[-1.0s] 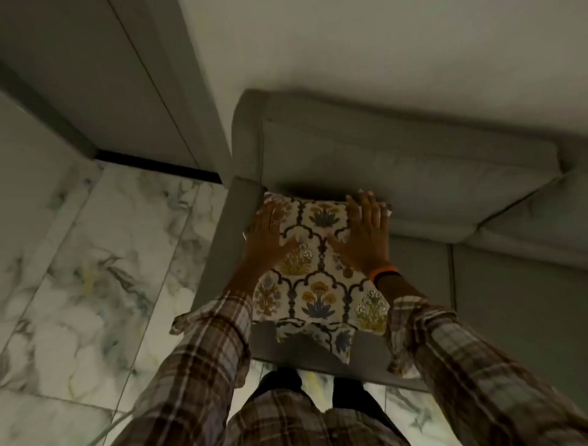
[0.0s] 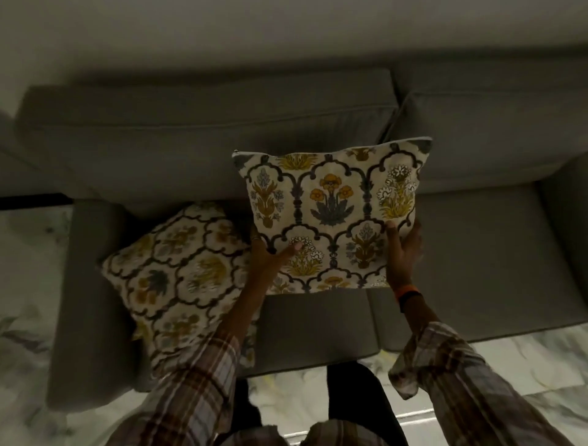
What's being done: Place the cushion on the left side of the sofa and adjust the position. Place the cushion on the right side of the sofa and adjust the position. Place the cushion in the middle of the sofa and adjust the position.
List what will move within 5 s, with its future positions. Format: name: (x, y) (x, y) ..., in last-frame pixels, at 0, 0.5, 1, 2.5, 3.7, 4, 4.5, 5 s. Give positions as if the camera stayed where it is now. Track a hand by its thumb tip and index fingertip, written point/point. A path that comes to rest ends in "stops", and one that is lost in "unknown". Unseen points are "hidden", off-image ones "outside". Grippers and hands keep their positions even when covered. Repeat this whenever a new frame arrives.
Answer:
floral patterned cushion: (331, 219) (364, 199) stops
floral patterned cushion: (179, 280) (179, 280) (179, 280) (335, 288) (503, 192) (504, 204) stops
floral patterned cushion: (246, 345) (246, 345) (246, 345) (246, 345) (246, 345) (246, 345) (246, 345) (220, 292)
left hand: (299, 248)/(267, 221) (344, 224)/(311, 212) (323, 241)/(296, 222) (322, 314)/(288, 305) (531, 219)/(502, 187) (495, 227)/(484, 196) (360, 284)/(349, 261) (194, 283)/(167, 267)
right hand: (393, 219)/(404, 220) (401, 216)/(417, 200) (377, 244)/(393, 237) (398, 291)/(403, 275) (582, 201)/(581, 195) (548, 222)/(556, 228) (368, 278)/(378, 260) (233, 279)/(262, 271)

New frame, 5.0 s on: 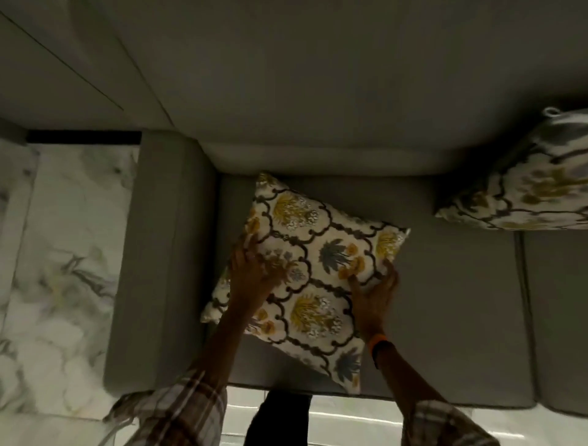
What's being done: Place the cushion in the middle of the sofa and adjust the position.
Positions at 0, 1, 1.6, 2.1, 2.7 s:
floral patterned cushion: (533, 179) (533, 179) (533, 179) (576, 166) (571, 170)
floral patterned cushion: (308, 276) (284, 183) (242, 182) stops
left hand: (288, 265)/(251, 236) (229, 198)/(199, 175) (366, 282)/(336, 247) (574, 223)/(496, 178) (565, 203)/(513, 174)
right hand: (345, 268)/(381, 261) (307, 192)/(345, 168) (410, 254)/(453, 229) outside outside

